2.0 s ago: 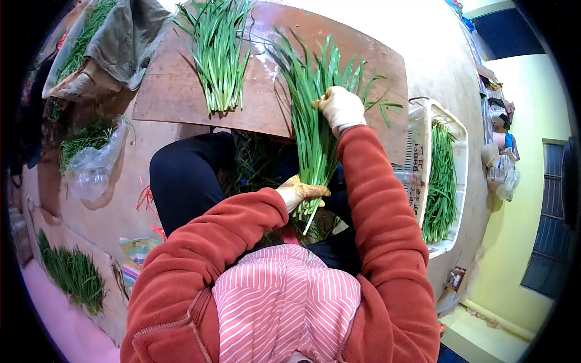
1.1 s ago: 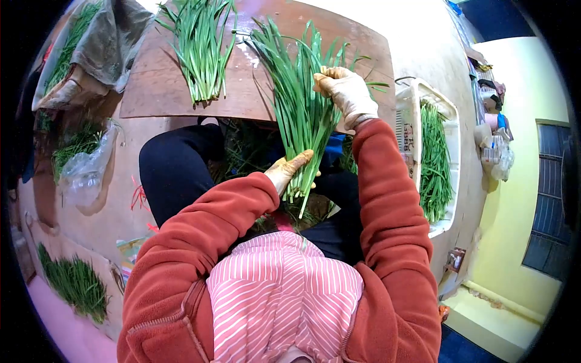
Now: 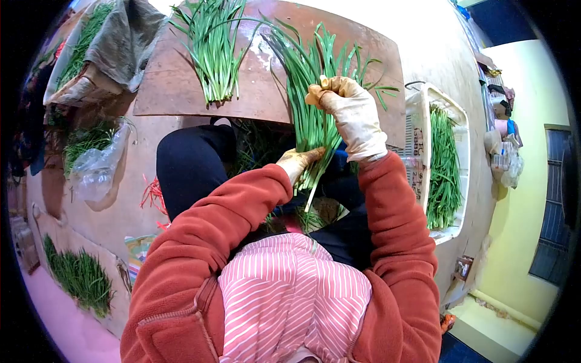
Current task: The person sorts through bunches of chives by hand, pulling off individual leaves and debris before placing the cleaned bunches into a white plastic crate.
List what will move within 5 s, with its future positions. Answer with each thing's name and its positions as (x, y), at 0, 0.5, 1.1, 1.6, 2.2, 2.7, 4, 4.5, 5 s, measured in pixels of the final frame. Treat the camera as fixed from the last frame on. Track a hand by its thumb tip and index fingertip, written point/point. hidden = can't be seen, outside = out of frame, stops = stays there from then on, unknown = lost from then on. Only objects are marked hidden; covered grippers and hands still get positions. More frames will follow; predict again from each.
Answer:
bunch of green chives: (313, 113) (317, 115) (320, 122) (335, 122) (324, 127) (362, 36) (200, 105) stops
single chive leaf: hidden (377, 99) (416, 216) hidden hidden hidden hidden hidden hidden
long chive stalk: hidden hidden hidden hidden hidden hidden (271, 111) (390, 59) hidden
left hand: (323, 148)/(325, 154) (312, 145)/(323, 148) (314, 146)/(323, 155) (315, 146)/(328, 157) (326, 201)/(326, 193) (343, 94)/(356, 58) (177, 75)/(185, 60) (171, 76)/(186, 64) (170, 76)/(201, 55)
right hand: (316, 90)/(317, 86) (391, 65)/(387, 62) (444, 184)/(445, 180) (344, 170)/(338, 172) (320, 122)/(304, 126) (344, 66)/(341, 42) (337, 171)/(315, 181) (498, 129)/(468, 110) (373, 47)/(340, 42)

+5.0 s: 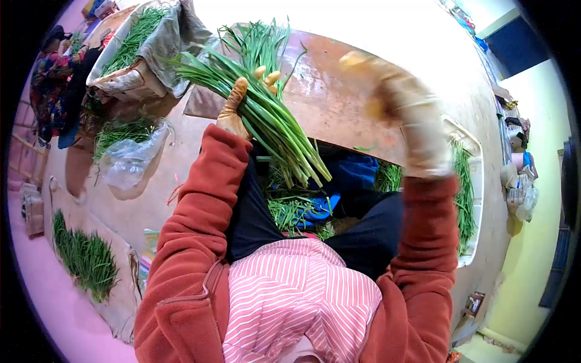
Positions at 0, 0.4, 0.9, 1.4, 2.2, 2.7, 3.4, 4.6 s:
left hand: (241, 80)/(263, 71) (248, 86)/(261, 74) (244, 82)/(255, 74) (243, 80)/(252, 82) (239, 84)/(245, 82) (230, 82)/(240, 80) (228, 86)/(236, 84) (236, 87)/(242, 85)
right hand: (387, 73)/(368, 71) (333, 125)/(336, 116) (334, 165)/(337, 158) (310, 159)/(320, 144) (322, 147)/(318, 146) (309, 162)/(291, 164) (346, 166)/(358, 149) (330, 169)/(330, 170)

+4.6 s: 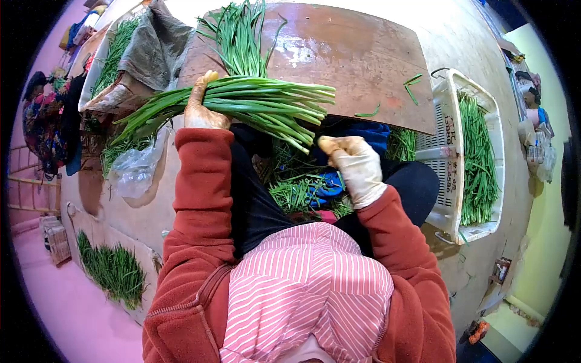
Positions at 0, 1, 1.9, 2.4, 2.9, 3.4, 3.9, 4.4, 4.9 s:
bunch of green chives: (231, 98) (249, 100) (357, 50) (317, 73) (315, 77) (339, 93) (336, 88) (343, 75) (358, 78)
left hand: (204, 77)/(210, 74) (223, 62)/(242, 48) (330, 21)/(333, 45) (343, 114)/(348, 116) (334, 118)/(338, 114) (332, 130)/(347, 145) (342, 128)/(350, 137) (352, 123)/(346, 114) (365, 156)/(338, 110)
right hand: (325, 144)/(326, 145) (350, 115)/(344, 81) (345, 100)/(346, 100) (341, 132)/(348, 137) (350, 96)/(350, 107) (342, 106)/(335, 110) (345, 102)/(344, 106) (324, 100)/(364, 92) (342, 104)/(347, 94)

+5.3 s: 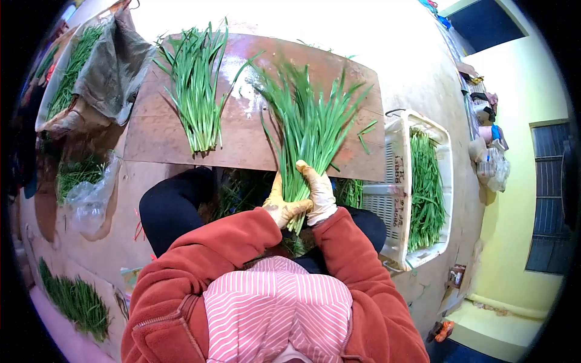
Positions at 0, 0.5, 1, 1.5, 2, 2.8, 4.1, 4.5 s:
bunch of green chives: (304, 141) (300, 143) (300, 147) (298, 147) (301, 148) (302, 147) (302, 153) (306, 150)
left hand: (310, 203)/(291, 166) (301, 189)/(310, 191) (307, 203)/(313, 197) (304, 201)/(311, 199) (297, 187)/(311, 199) (291, 185)/(311, 196) (302, 189)/(315, 195) (306, 190)/(312, 199)
right hand: (303, 164)/(302, 158) (314, 162)/(301, 167) (326, 163)/(329, 160) (311, 145)/(310, 135) (312, 153)/(311, 156) (321, 154)/(329, 138) (309, 145)/(316, 155) (307, 156)/(313, 153)

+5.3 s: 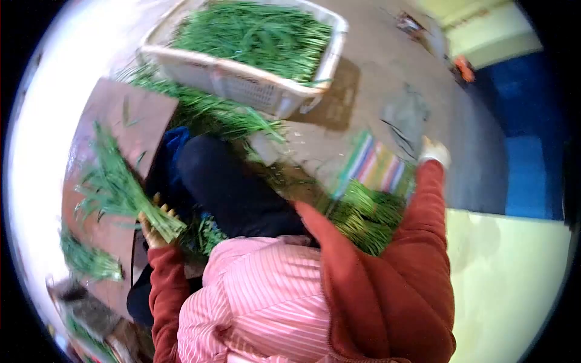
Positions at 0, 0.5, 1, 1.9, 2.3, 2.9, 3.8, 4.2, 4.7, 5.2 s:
bunch of green chives: (123, 191) (125, 196) (122, 197) (123, 197) (125, 199) (124, 201) (125, 197) (123, 202) (114, 223) (90, 211)
left hand: (138, 214)/(155, 195) (140, 215)/(157, 198) (145, 216)/(157, 199) (155, 215)/(162, 208) (156, 215)/(163, 207) (152, 215)/(162, 207) (153, 213)/(161, 200) (146, 218)/(158, 199) (143, 239)/(159, 225) (119, 248)/(123, 217)
right hand: (426, 140)/(434, 146) (144, 160)/(155, 145) (130, 191)/(148, 188) (132, 167)/(141, 152) (128, 198)/(129, 180) (135, 200)/(139, 195) (131, 213)/(129, 209) (242, 82)/(248, 66) (110, 220)/(123, 235) (97, 233)/(102, 222)

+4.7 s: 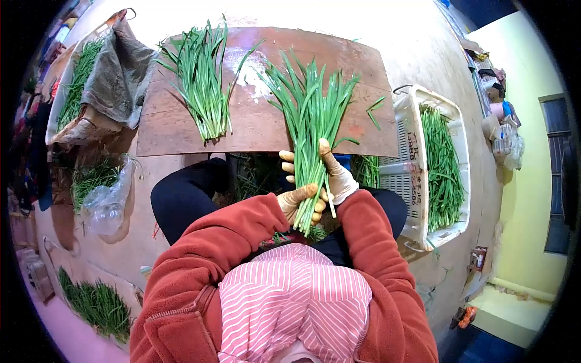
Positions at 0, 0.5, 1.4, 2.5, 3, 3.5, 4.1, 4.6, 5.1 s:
bunch of green chives: (310, 141) (329, 112) (297, 126) (299, 122) (297, 123) (299, 124) (295, 130) (292, 136) (149, 95)
left hand: (311, 185)/(328, 197) (307, 165)/(329, 157) (307, 161)/(320, 158) (312, 159)/(326, 154) (310, 157)/(324, 151) (313, 161)/(328, 158) (311, 160)/(310, 163) (317, 176)/(294, 163) (168, 93)/(156, 94)
right hand: (328, 144)/(294, 150) (302, 121)/(306, 123) (312, 188)/(320, 186) (313, 189)/(318, 183) (307, 207)/(335, 210) (310, 180)/(323, 175) (304, 210)/(313, 201) (297, 223)/(307, 211) (290, 177)/(293, 154)

